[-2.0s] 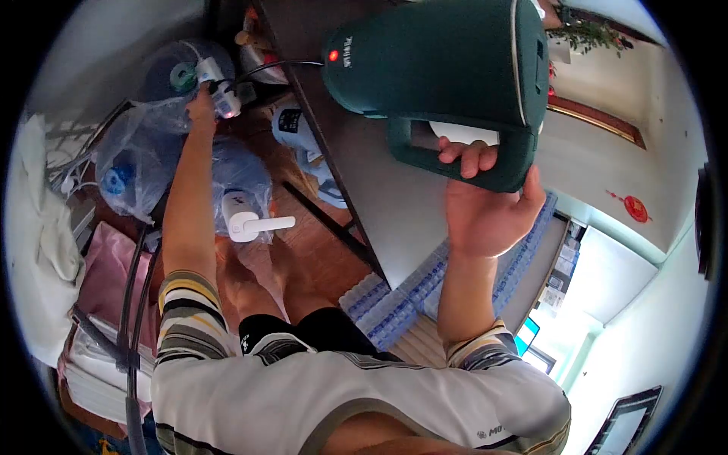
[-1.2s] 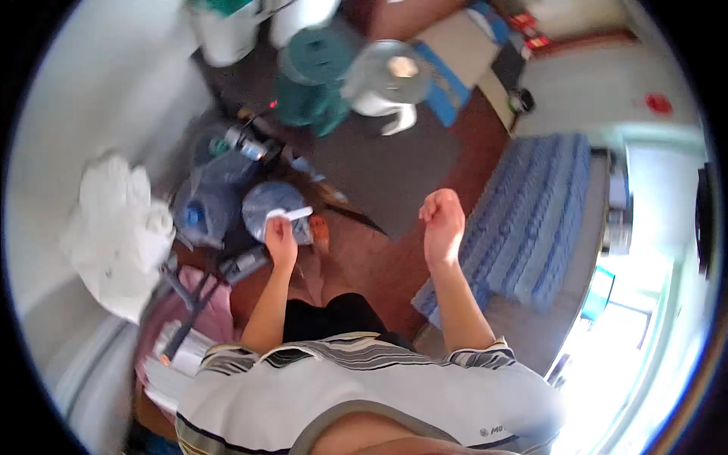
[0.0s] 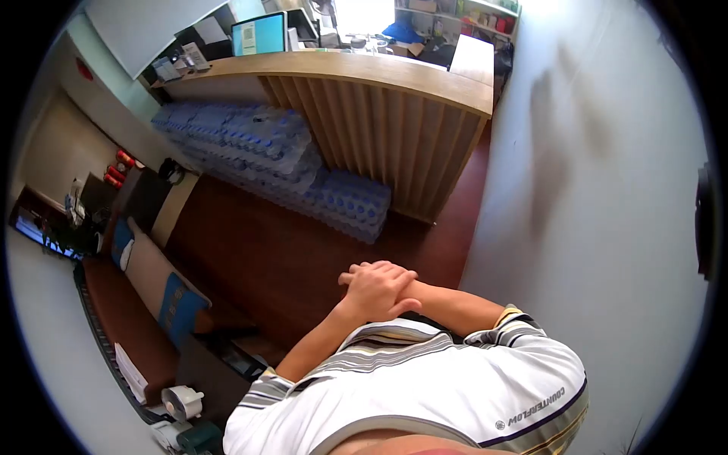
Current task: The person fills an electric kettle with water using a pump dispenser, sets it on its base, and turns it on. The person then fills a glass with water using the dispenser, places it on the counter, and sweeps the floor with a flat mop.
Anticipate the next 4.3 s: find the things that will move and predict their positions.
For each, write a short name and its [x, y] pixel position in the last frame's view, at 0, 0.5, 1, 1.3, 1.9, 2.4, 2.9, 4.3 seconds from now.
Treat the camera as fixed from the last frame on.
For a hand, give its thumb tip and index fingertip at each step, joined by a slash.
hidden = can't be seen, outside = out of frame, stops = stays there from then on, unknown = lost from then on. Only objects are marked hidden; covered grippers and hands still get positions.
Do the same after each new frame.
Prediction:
clear glass mug: [372, 47] [372, 47] [372, 47] [372, 47] [380, 14] [242, 157] [226, 340] [275, 408]
left hand: [420, 303]/[411, 275] [360, 137]/[367, 129] [336, 63]/[325, 52] [334, 60]/[326, 50] [333, 60]/[323, 51] [282, 187]/[247, 173] [244, 332]/[219, 341] [281, 438]/[277, 437]
right hand: [362, 307]/[350, 299] [347, 155]/[343, 154] [391, 33]/[393, 26] [379, 48]/[378, 34] [382, 17]/[383, 3] [262, 156]/[240, 140] [229, 337]/[212, 348] [276, 403]/[281, 400]

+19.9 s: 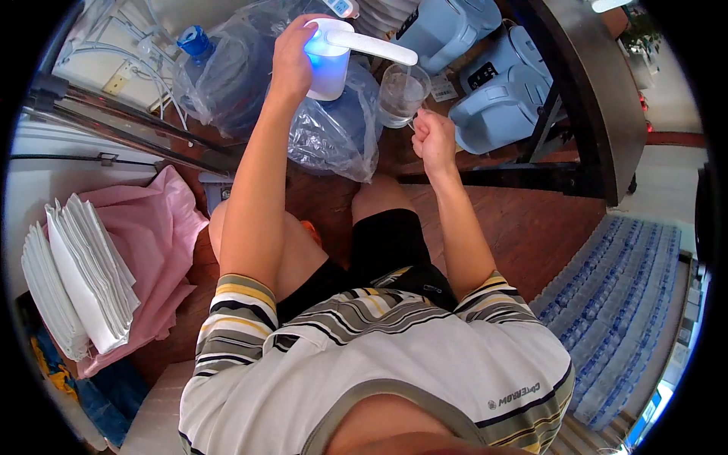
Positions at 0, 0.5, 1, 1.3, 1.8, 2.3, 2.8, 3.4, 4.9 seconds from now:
clear glass mug: [403, 96] [403, 95] [402, 94] [402, 95] [403, 97] [426, 126] [448, 340] hidden hidden
left hand: [310, 27]/[332, 21] [312, 30]/[331, 22] [314, 30]/[332, 21] [312, 31]/[332, 20] [312, 27]/[333, 21] [305, 102]/[275, 78] [461, 419]/[545, 295] unknown
right hand: [422, 106]/[428, 130] [420, 108]/[426, 128] [419, 107]/[426, 128] [420, 108]/[427, 130] [421, 109]/[427, 130] [439, 144]/[446, 166] [545, 365]/[538, 371] unknown

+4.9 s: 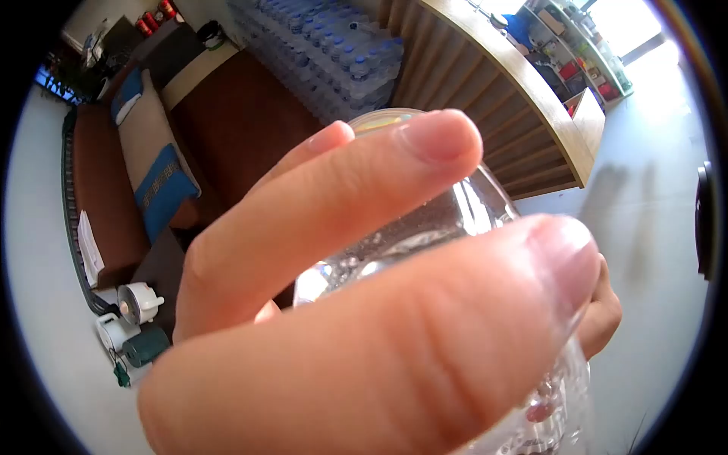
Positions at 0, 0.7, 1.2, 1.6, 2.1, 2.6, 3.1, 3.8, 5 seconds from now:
clear glass mug: [438, 279] [405, 112] [511, 72] [557, 44] [522, 54] [511, 56] [526, 36] hidden hidden
left hand: outside/[133, 260] [426, 43]/outside [522, 79]/[523, 41] [531, 42]/[519, 16] [492, 36]/[479, 17] [491, 34]/[482, 17] [493, 38]/[488, 21] [484, 41]/[486, 37] [315, 148]/[321, 151]
right hand: [502, 377]/[496, 343] [443, 48]/[452, 79] [513, 60]/[539, 42] [558, 39]/[570, 32] [521, 50]/[530, 45] [512, 53]/[519, 44] [557, 44]/[567, 42] [371, 400]/[363, 396] [251, 418]/[251, 429]

